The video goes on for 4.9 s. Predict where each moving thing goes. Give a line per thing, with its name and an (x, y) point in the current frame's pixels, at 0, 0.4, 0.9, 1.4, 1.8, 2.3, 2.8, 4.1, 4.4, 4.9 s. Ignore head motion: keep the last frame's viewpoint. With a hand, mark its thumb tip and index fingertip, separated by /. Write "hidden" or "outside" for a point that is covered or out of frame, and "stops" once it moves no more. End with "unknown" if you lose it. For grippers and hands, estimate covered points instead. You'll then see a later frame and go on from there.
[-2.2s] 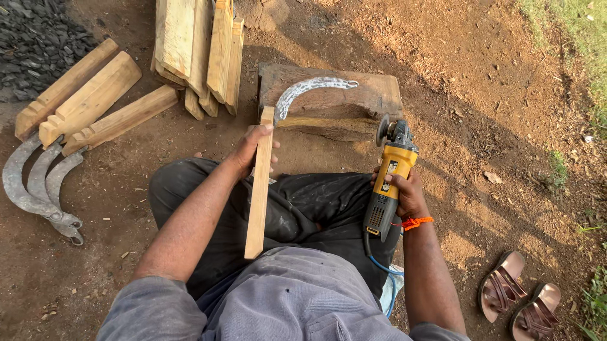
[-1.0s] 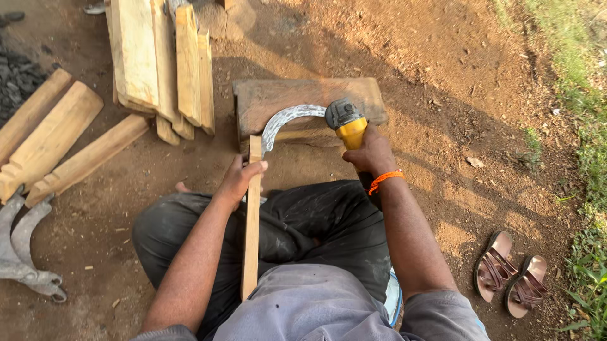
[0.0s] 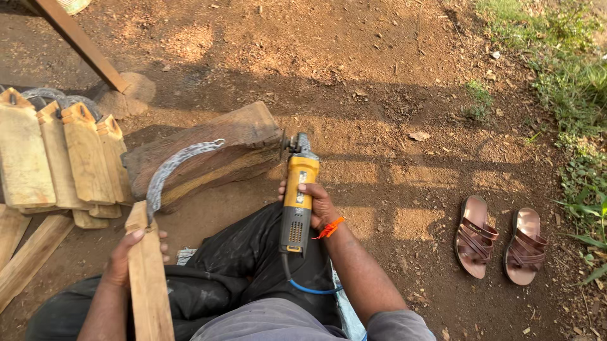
curved blade cutter with wooden base: (148, 275) (121, 279) (122, 271) (122, 247) (124, 258) (99, 259) (149, 251) stops
yellow angle grinder: (300, 191) (294, 200) (293, 205) (284, 188) (279, 185) (271, 189) (241, 173) (217, 145) (220, 140) (212, 143)
left hand: (137, 232)/(158, 231) (105, 252)/(132, 248) (117, 245)/(119, 228) (107, 224)/(127, 213) (114, 225)/(139, 225) (76, 221)/(106, 213) (127, 213)/(130, 205) (129, 209)/(135, 204) stops
right hand: (299, 187)/(286, 179) (294, 198)/(281, 188) (291, 202)/(280, 189) (284, 184)/(275, 172) (275, 180)/(272, 168) (268, 188)/(265, 178) (235, 177)/(228, 161) (214, 160)/(224, 131) (213, 158)/(223, 127) (211, 160)/(218, 131)

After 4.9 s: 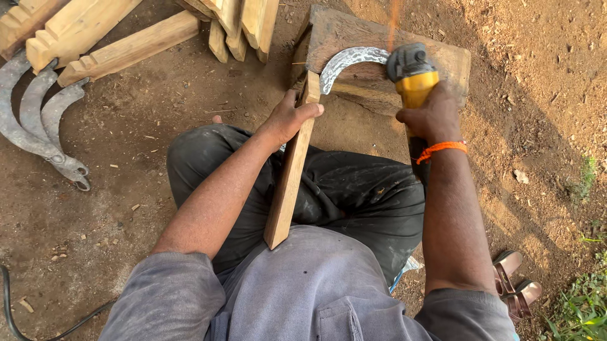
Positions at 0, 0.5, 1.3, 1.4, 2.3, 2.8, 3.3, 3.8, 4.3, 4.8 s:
yellow angle grinder: (418, 102) (419, 96) (418, 95) (415, 96) (400, 91) (381, 96) (378, 99) (371, 110) (373, 106) (383, 98)
right hand: (404, 118)/(432, 95) (403, 115)/(433, 89) (398, 110)/(430, 85) (398, 111)/(428, 86) (390, 110)/(417, 82) (373, 120)/(395, 92) (370, 123)/(393, 86) (367, 130)/(387, 89) (365, 133)/(390, 94) (374, 122)/(395, 90)

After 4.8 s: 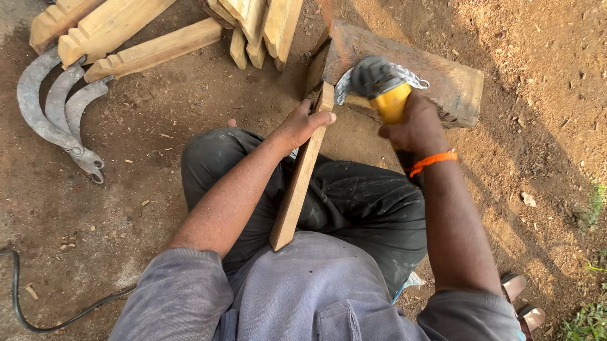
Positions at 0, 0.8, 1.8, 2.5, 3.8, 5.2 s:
yellow angle grinder: (393, 108) (432, 107) (410, 106) (400, 96) (382, 105) (380, 122)
right hand: (383, 132)/(405, 101) (413, 124)/(444, 102) (398, 127)/(423, 101) (391, 119)/(416, 90) (371, 131)/(394, 94) (372, 141)/(388, 104)

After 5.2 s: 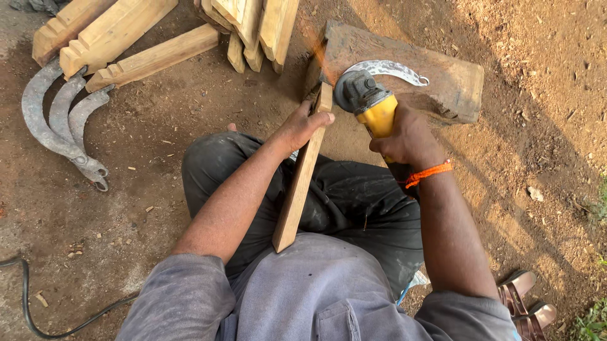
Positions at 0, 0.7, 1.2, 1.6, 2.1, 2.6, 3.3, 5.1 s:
curved blade cutter with wooden base: (307, 161) (301, 160) (291, 165) (291, 165) (290, 167) (322, 151) (350, 210) (243, 48)
yellow angle grinder: (380, 121) (449, 146) (453, 194) (449, 200) (441, 194) (436, 197) (449, 184) (413, 94)
left hand: (330, 117)/(321, 104) (323, 115)/(315, 109) (261, 147)/(232, 103) (213, 183)/(193, 150) (280, 182)/(283, 182) (330, 175)/(344, 142) (334, 210)/(347, 197) (217, 22)/(204, 5)
right hand: (373, 141)/(387, 103) (435, 142)/(448, 126) (458, 198)/(445, 167) (458, 201)/(445, 171) (448, 193)/(436, 170) (442, 195)/(429, 168) (456, 188)/(440, 160) (399, 109)/(424, 77)

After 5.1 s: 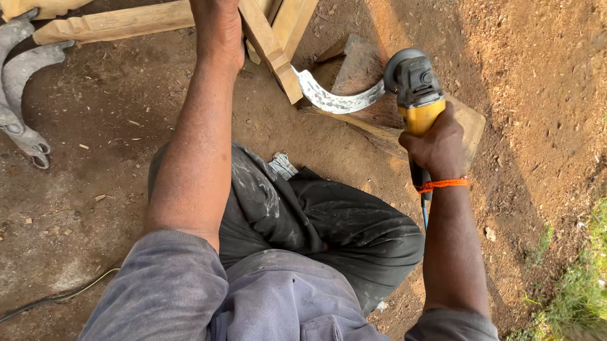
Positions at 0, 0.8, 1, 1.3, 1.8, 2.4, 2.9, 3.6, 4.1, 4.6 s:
curved blade cutter with wooden base: (254, 24) (253, 23) (252, 14) (250, 16) (258, 19) (254, 21) (259, 20) (257, 18) outside outside
yellow angle grinder: (422, 118) (424, 116) (420, 122) (424, 117) (417, 124) (425, 110) (416, 119) (408, 122) (409, 115) (416, 113)
right hand: (405, 131)/(437, 104) (404, 137)/(432, 110) (405, 135)/(434, 107) (404, 136)/(435, 108) (400, 136)/(429, 111) (405, 128)/(436, 102) (401, 131)/(430, 102) (393, 136)/(421, 110) stops

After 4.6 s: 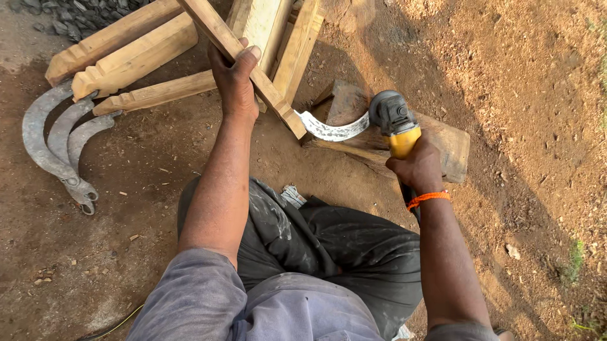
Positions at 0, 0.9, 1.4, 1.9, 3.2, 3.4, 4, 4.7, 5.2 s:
curved blade cutter with wooden base: (247, 64) (261, 76) (261, 78) (261, 78) (260, 77) (260, 79) (263, 86) (269, 111) (255, 118)
yellow angle grinder: (404, 145) (396, 149) (394, 148) (393, 149) (401, 140) (388, 151) (410, 138) (438, 178) (397, 152)
left hand: (254, 54)/(218, 33) (252, 58)/(236, 40) (252, 60)/(238, 44) (253, 60)/(232, 42) (256, 62)/(225, 41) (257, 59)/(236, 46) (260, 70)/(224, 41) (310, 127)/(281, 102) (279, 121)/(257, 108)
right hand: (386, 164)/(410, 140) (385, 164)/(408, 138) (382, 168)/(404, 141) (378, 168)/(400, 141) (382, 158)/(404, 128) (377, 170)/(397, 141) (391, 156)/(416, 124) (422, 188)/(446, 163) (388, 170)/(409, 146)

